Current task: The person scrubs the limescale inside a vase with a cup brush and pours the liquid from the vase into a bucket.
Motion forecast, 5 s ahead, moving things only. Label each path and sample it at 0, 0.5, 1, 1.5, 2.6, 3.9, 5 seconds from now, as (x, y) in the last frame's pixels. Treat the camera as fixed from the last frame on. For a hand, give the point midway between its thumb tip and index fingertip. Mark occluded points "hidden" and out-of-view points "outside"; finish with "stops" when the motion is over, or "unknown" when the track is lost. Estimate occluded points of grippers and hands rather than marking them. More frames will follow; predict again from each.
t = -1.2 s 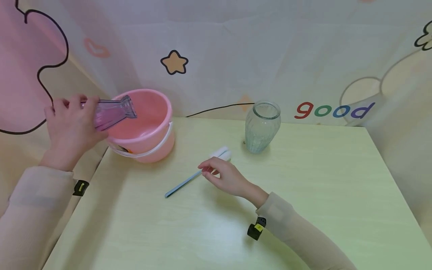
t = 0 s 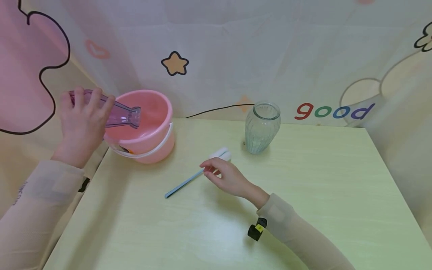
small purple glass vase: (110, 113) (112, 111) (121, 109) (142, 112) (211, 157) (256, 164) (293, 149)
left hand: (113, 115) (116, 117) (123, 116) (151, 117) (214, 159) (255, 165) (283, 151)
right hand: (205, 169) (205, 168) (207, 166) (211, 160) (224, 157) (257, 163) (293, 147)

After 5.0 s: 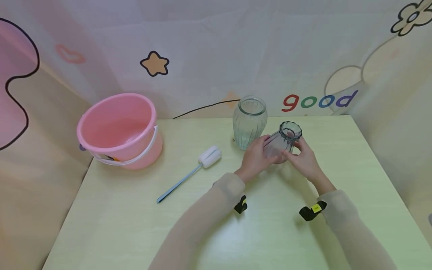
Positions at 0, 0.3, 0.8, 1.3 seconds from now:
small purple glass vase: (281, 143) (283, 140) (285, 133) (285, 131)
left hand: (272, 145) (272, 143) (272, 137) (273, 137)
right hand: (281, 141) (283, 138) (285, 131) (285, 128)

